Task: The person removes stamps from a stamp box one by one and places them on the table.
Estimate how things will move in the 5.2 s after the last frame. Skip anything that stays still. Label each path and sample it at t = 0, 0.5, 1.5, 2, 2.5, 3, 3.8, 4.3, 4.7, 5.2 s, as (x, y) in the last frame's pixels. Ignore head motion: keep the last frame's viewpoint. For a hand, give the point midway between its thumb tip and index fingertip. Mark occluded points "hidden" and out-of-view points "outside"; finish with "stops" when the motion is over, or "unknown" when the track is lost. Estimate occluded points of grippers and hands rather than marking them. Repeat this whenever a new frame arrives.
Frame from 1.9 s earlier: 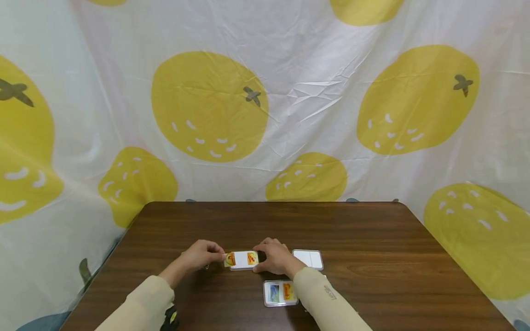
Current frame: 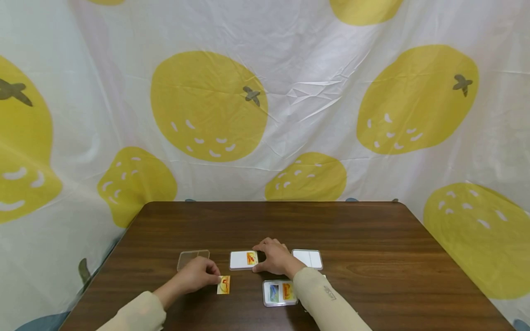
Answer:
left hand: (226, 274) (226, 272) (235, 260) (243, 252) (247, 248) (248, 247) (250, 246) (253, 248) stops

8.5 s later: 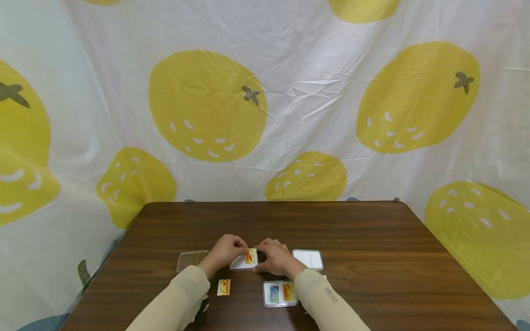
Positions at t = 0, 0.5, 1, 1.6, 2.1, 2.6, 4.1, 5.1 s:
yellow stamp with red streak: (251, 257) (248, 255) (244, 255) (242, 259) (238, 268) (238, 278) (238, 285) (237, 287)
left hand: (252, 246) (249, 246) (246, 246) (243, 250) (239, 258) (239, 268) (239, 274) (239, 269)

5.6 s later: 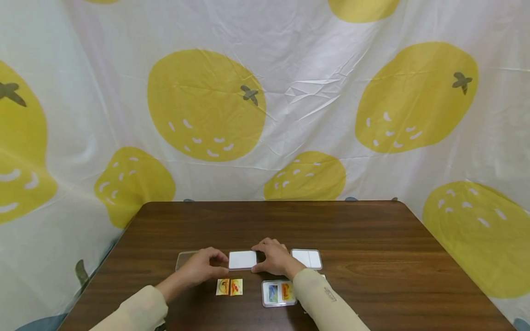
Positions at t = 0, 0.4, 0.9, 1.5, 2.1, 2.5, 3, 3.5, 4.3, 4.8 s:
clear plastic stamp box lid: (186, 258) (186, 258) (186, 258) (186, 258) (186, 258) (192, 261) (194, 259) (205, 252) (222, 248) (234, 249)
left hand: (233, 261) (223, 256) (208, 252) (196, 252) (197, 256) (197, 256) (200, 255) (210, 249) (229, 246) (237, 246)

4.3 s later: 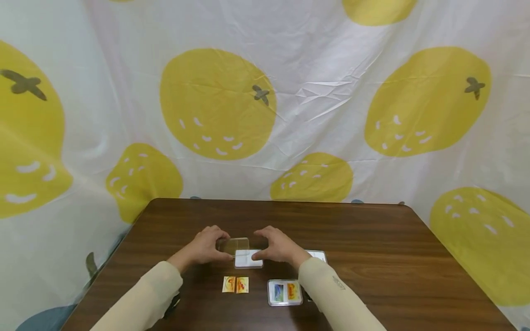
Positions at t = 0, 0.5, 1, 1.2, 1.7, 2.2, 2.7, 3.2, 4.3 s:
clear plastic stamp box lid: (234, 246) (245, 248) (248, 250) (248, 253) (248, 255) stops
left hand: (236, 244) (244, 244) (246, 246) (245, 248) (245, 250) (246, 252) stops
right hand: (257, 240) (256, 243) (257, 246) (259, 248) (260, 250) stops

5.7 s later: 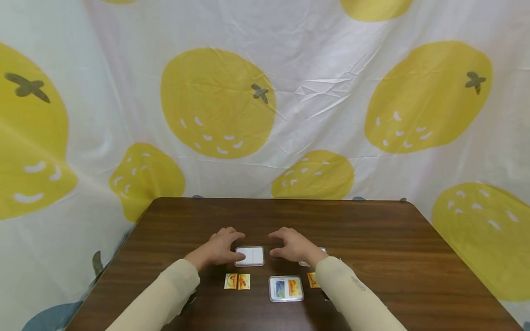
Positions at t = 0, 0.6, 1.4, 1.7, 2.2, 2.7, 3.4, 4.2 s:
left hand: (249, 242) (257, 242) (270, 259) (272, 268) (277, 279) (279, 283) stops
right hand: (273, 240) (285, 241) (293, 257) (293, 267) (292, 277) (293, 281) stops

